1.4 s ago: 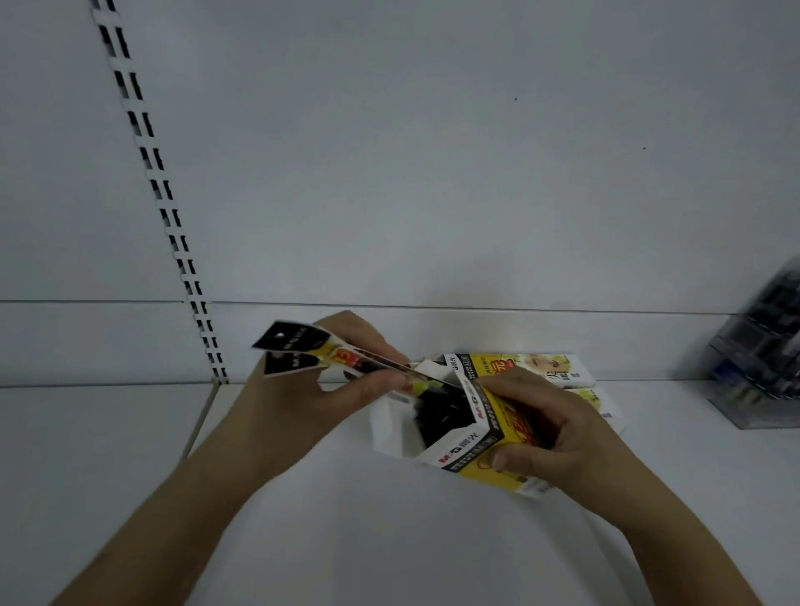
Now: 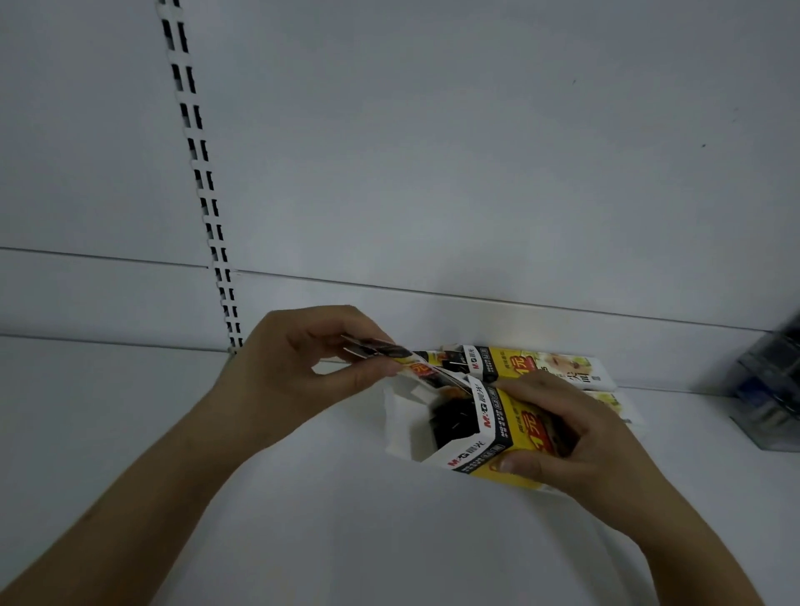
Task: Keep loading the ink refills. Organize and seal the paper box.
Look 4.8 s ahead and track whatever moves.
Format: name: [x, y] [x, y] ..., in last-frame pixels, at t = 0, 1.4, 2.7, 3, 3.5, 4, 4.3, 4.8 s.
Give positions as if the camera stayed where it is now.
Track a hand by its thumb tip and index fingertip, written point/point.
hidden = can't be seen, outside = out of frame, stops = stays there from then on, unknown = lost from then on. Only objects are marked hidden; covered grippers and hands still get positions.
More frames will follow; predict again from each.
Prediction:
yellow and white refill box: [500, 435] [499, 441] [499, 458] [518, 438] [487, 454] [488, 476] [508, 478] [568, 467]
bunch of packaged ink refills: [406, 360] [420, 409] [438, 436] [452, 422] hidden hidden hidden hidden
left hand: [401, 363]/[399, 351] [426, 414]/[438, 400] [433, 424]/[438, 415] [431, 388]/[439, 396] [441, 423]/[447, 435] [455, 437]/[452, 450] [474, 457]/[467, 457] [426, 358]/[433, 371]
right hand: [501, 468]/[485, 380] [471, 488]/[462, 403] [483, 504]/[464, 408] [482, 480]/[494, 398] [458, 469]/[468, 411] [468, 513]/[468, 440] [489, 510]/[480, 440] [559, 371]/[534, 347]

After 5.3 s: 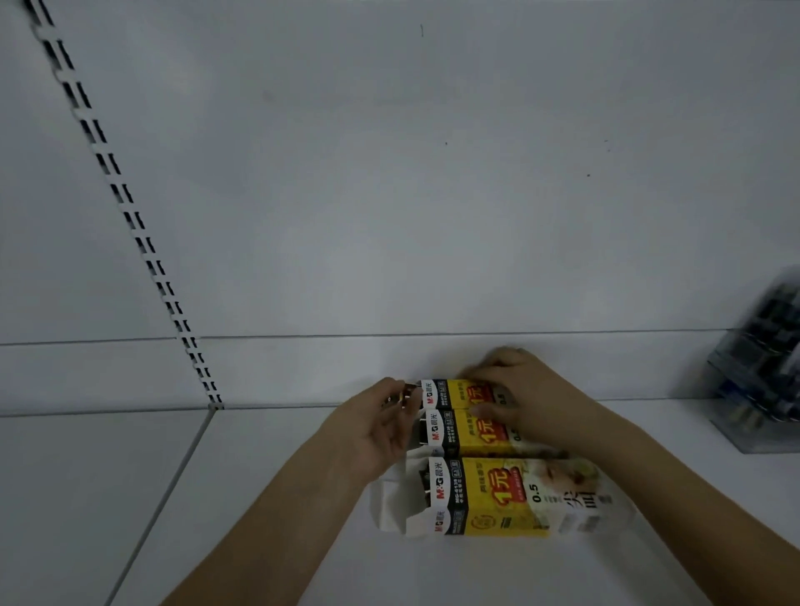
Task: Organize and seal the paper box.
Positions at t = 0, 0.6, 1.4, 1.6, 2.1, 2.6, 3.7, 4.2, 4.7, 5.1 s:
yellow and white refill box: [472, 392] [482, 357] [514, 363] [523, 364] [525, 356] [523, 355] [533, 358] [528, 358] [533, 358] [537, 350]
black and yellow refill packet: [408, 395] [425, 308] [527, 303] [531, 318] [528, 313] [518, 294] hidden hidden hidden hidden
left hand: [419, 388]/[416, 393] [426, 319]/[430, 307] [555, 318]/[541, 307] [552, 321]/[528, 343] [546, 307]/[543, 304] [526, 306]/[509, 274] [517, 306]/[516, 287] [518, 308]/[519, 295] [517, 310]/[528, 301] [532, 317]/[531, 313]
right hand: [465, 403]/[455, 369] [455, 375]/[472, 330] [489, 350]/[527, 340] [489, 352]/[531, 342] [490, 349]/[535, 339] [508, 339]/[537, 288] [540, 261]/[523, 266] [535, 305]/[523, 295] [550, 316]/[535, 296] [512, 354]/[532, 307]

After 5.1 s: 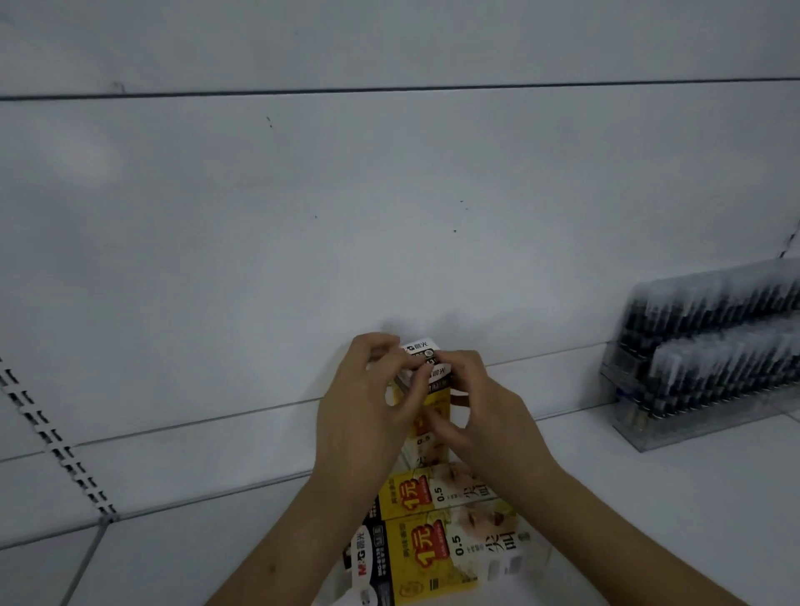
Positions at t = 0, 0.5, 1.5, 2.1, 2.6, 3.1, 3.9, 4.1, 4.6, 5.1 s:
yellow and white refill box: [425, 406] [419, 392] [327, 481] stops
yellow and white refill box: [422, 490] [422, 490] [382, 503] [314, 457] [299, 482] [276, 490] [274, 502] [289, 495] [301, 474] [305, 475]
left hand: [427, 367]/[428, 362] [385, 387]/[390, 330] [313, 482]/[307, 476] [267, 440]/[276, 433] [328, 413]/[343, 403] [312, 421]/[298, 394] [311, 431]/[291, 397] [316, 431]/[308, 387] [352, 448]/[281, 378] [350, 457]/[302, 390]
right hand: [416, 406]/[428, 355] [400, 420]/[410, 373] [404, 510]/[388, 464] [338, 474]/[379, 443] [335, 480]/[361, 452] [340, 440]/[328, 403] [336, 402]/[323, 398] [335, 400]/[324, 391] [326, 399]/[314, 387] [343, 415]/[320, 403]

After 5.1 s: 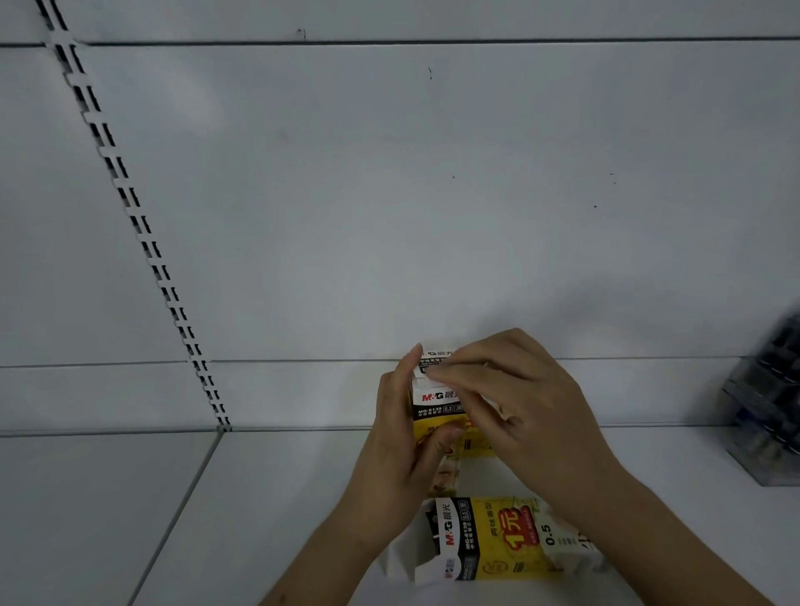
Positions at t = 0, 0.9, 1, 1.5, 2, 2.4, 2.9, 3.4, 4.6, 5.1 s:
yellow and white refill box: [518, 537] [518, 537] [518, 537] [518, 537] [505, 559] [501, 546] [455, 499] [502, 527] [508, 497] [505, 500]
yellow and white refill box: [439, 422] [441, 429] [436, 430] [466, 475] [546, 487] stops
left hand: [451, 419]/[420, 346] [444, 482]/[423, 360] [410, 469]/[379, 355] [361, 484]/[364, 449] [362, 486]/[368, 440] [360, 453]/[372, 438] [461, 425]/[441, 400] [515, 452]/[505, 453] [488, 400]/[482, 365] [486, 390]/[494, 386]
right hand: [456, 377]/[434, 361] [415, 422]/[438, 382] [417, 415]/[452, 370] [440, 494]/[424, 415] [474, 574]/[461, 494] [466, 562]/[459, 481] [403, 481]/[463, 441] [452, 507]/[473, 421] [499, 459]/[503, 393] [500, 466]/[523, 404]

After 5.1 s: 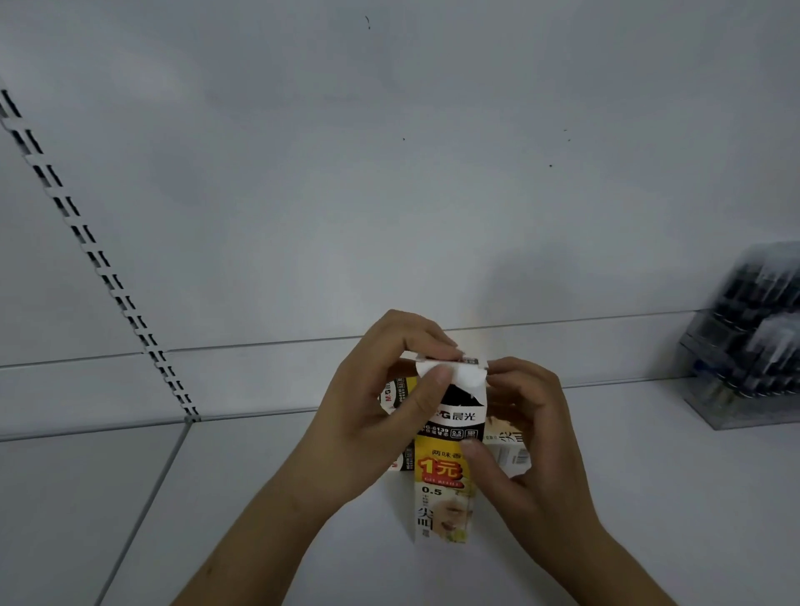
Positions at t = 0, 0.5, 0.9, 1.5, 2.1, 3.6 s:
yellow and white refill box: [498, 444] [498, 444] [498, 444] [498, 444] [498, 444] [451, 418]
left hand: [443, 357]/[453, 354] [443, 375]/[481, 364] [447, 372]/[488, 362] [462, 390]/[497, 360] [475, 421]/[495, 377] [426, 503]/[394, 386]
right hand: [463, 431]/[483, 369] [464, 441]/[483, 376] [466, 439]/[484, 373] [467, 440]/[482, 375] [466, 450]/[479, 383] [483, 504]/[521, 375]

